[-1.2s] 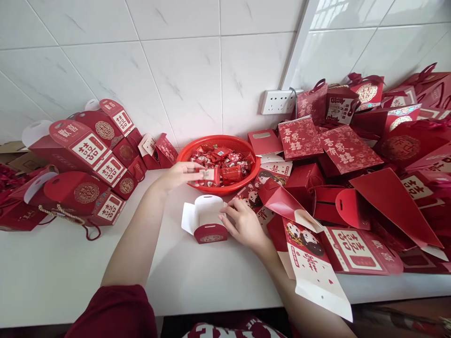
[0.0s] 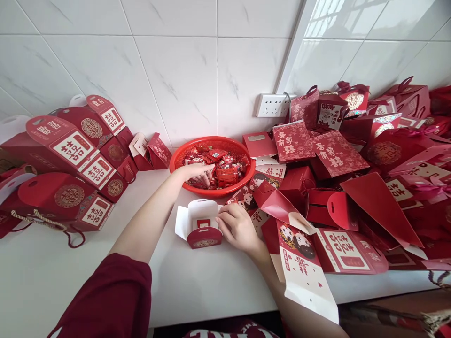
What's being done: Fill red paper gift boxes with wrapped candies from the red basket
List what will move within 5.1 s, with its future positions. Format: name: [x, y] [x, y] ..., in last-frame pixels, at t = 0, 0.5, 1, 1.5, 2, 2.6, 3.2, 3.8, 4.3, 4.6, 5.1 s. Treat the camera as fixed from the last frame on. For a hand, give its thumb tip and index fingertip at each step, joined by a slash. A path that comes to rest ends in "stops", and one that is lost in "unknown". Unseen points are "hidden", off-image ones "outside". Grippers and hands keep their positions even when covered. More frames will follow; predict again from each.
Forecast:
small red and gold wrapped candy: hidden hidden hidden hidden hidden [197, 166] [203, 187] [205, 197] [202, 199] [204, 200] [191, 220]
left hand: [216, 171]/[211, 180] [209, 189]/[208, 185] [214, 182]/[212, 180] [204, 167]/[206, 162] [208, 174]/[207, 172] [202, 162]/[202, 166] [200, 184]/[204, 177] [204, 193]/[200, 196] [198, 203]/[198, 202] [196, 204]/[203, 198] [194, 203]/[192, 210]
right hand: [219, 220]/[217, 223] [219, 220]/[217, 223] [219, 220]/[218, 224] [218, 220]/[218, 223] [218, 220]/[218, 223] [219, 221]/[218, 224] [211, 196]/[210, 199] [213, 191]/[218, 204] [219, 194]/[209, 193] [214, 199]/[211, 199] [210, 261]/[191, 218]

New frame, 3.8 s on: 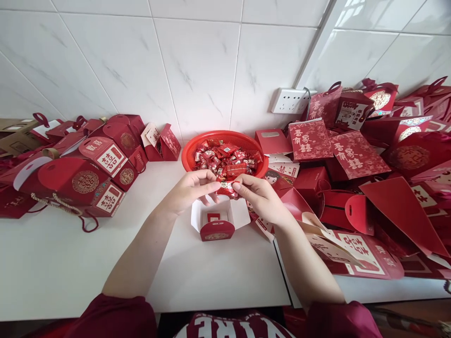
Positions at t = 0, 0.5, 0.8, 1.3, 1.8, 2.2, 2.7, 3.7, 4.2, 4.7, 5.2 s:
small red gift box with gold emblem: [216, 222] [216, 222] [216, 222] [211, 224] [211, 220] [211, 215] [216, 210] [216, 210] [219, 209] [217, 217] [217, 217]
small red and gold wrapped candy: [226, 189] [224, 191] [225, 191] [208, 211] stops
red, white and gold wrapped candy: hidden hidden hidden hidden hidden hidden hidden hidden [219, 166] [227, 185] [232, 197]
left hand: [224, 185]/[218, 188] [216, 194]/[217, 193] [215, 195]/[222, 190] [209, 195]/[206, 202] [226, 175]/[231, 178] [245, 178]/[252, 181] [214, 163]/[212, 163] [226, 177]/[226, 172] [231, 172]/[227, 167] [228, 193]/[227, 171] [242, 213]/[236, 219]
right hand: [234, 183]/[237, 196] [240, 186]/[230, 185] [234, 191]/[230, 191] [223, 252]/[205, 209] [219, 245]/[213, 232] [218, 236]/[213, 226] [224, 230]/[218, 221] [226, 229]/[219, 218] [222, 208]/[227, 210] [235, 190]/[232, 178] [235, 189]/[235, 187]

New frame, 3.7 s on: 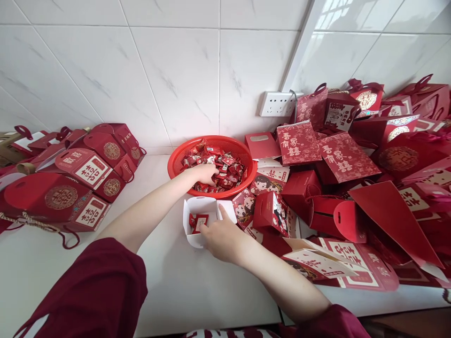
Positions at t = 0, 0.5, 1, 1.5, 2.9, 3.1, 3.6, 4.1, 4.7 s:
small red gift box with gold emblem: [202, 223] [199, 224] [186, 241] [186, 241] [186, 241] [186, 241] [199, 228] [201, 240] [203, 248]
red, white and gold wrapped candy: hidden [202, 176] [202, 202] [209, 214] [209, 210] [206, 209] [207, 222] hidden hidden
left hand: [216, 186]/[216, 180] [215, 183]/[211, 178] [203, 211]/[200, 188] [218, 232]/[215, 237] [202, 212]/[202, 232] [194, 201]/[192, 213] [193, 217]/[187, 218] [199, 238]/[201, 241] [191, 248]/[200, 236]
right hand: [211, 243]/[205, 231] [202, 224]/[210, 224] [210, 207]/[208, 194] [210, 206]/[211, 204] [213, 202]/[209, 200] [215, 201]/[210, 200] [228, 209]/[233, 212] [214, 223]/[209, 227] [209, 226]/[203, 206]

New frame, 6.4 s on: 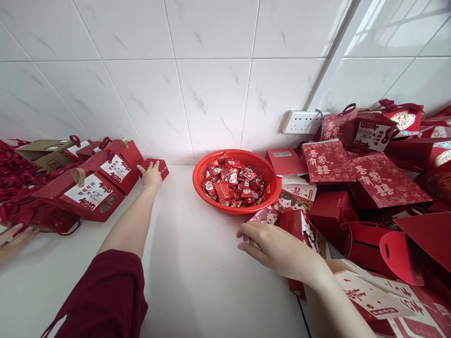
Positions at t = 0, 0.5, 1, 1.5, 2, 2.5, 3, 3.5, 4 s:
red and cream gift box with cartoon couple: [363, 293] [363, 293] [363, 293] [348, 299] [214, 239] [231, 253] [238, 260] [239, 253] [234, 232]
left hand: [161, 172]/[159, 162] [169, 168]/[159, 153] [293, 278]/[305, 247] [318, 277]/[298, 269] [203, 229]/[203, 218] [223, 238]/[204, 249] [218, 261]/[229, 242] [220, 218]/[212, 228] [218, 198]/[220, 204]
right hand: [243, 244]/[243, 245] [237, 256]/[234, 251] outside outside [254, 261]/[249, 259] [244, 236]/[235, 237] [256, 264]/[242, 246] [252, 240]/[239, 233] [255, 226]/[242, 212]

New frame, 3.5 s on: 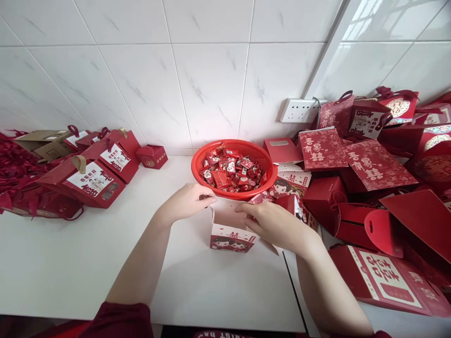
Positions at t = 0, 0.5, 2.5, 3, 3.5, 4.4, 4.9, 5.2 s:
red and cream gift box with cartoon couple: [232, 228] [227, 211] [228, 215] [225, 221] [228, 219] [233, 216] stops
red candy packet with round white emblem: hidden hidden hidden hidden hidden [253, 174] [255, 185] [251, 192]
left hand: [214, 198]/[207, 208] [213, 181]/[215, 187] [232, 200]/[230, 209] [223, 213]/[228, 217] unknown
right hand: [245, 217]/[233, 212] [247, 205]/[236, 193] [270, 184]/[266, 186] [257, 172]/[252, 175] [239, 179]/[241, 178] [258, 183]/[264, 168] [262, 186]/[264, 179] [262, 192]/[256, 185]

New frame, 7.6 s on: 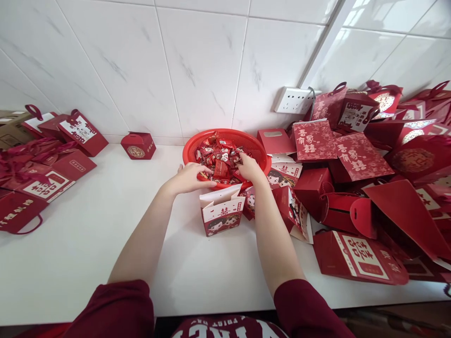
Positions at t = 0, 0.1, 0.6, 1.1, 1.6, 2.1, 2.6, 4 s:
left hand: [219, 183]/[214, 176] [223, 181]/[219, 179] [218, 187]/[227, 188] [204, 170]/[208, 168] [212, 170]/[218, 171] [207, 140]/[210, 135] [210, 145]/[205, 145] [211, 143]/[211, 148]
right hand: [240, 166]/[235, 158] [241, 164]/[236, 155] [242, 158]/[237, 152] [242, 161]/[238, 164] [244, 158]/[237, 159] [244, 158]/[237, 159] [242, 158]/[235, 160] [242, 151]/[235, 150]

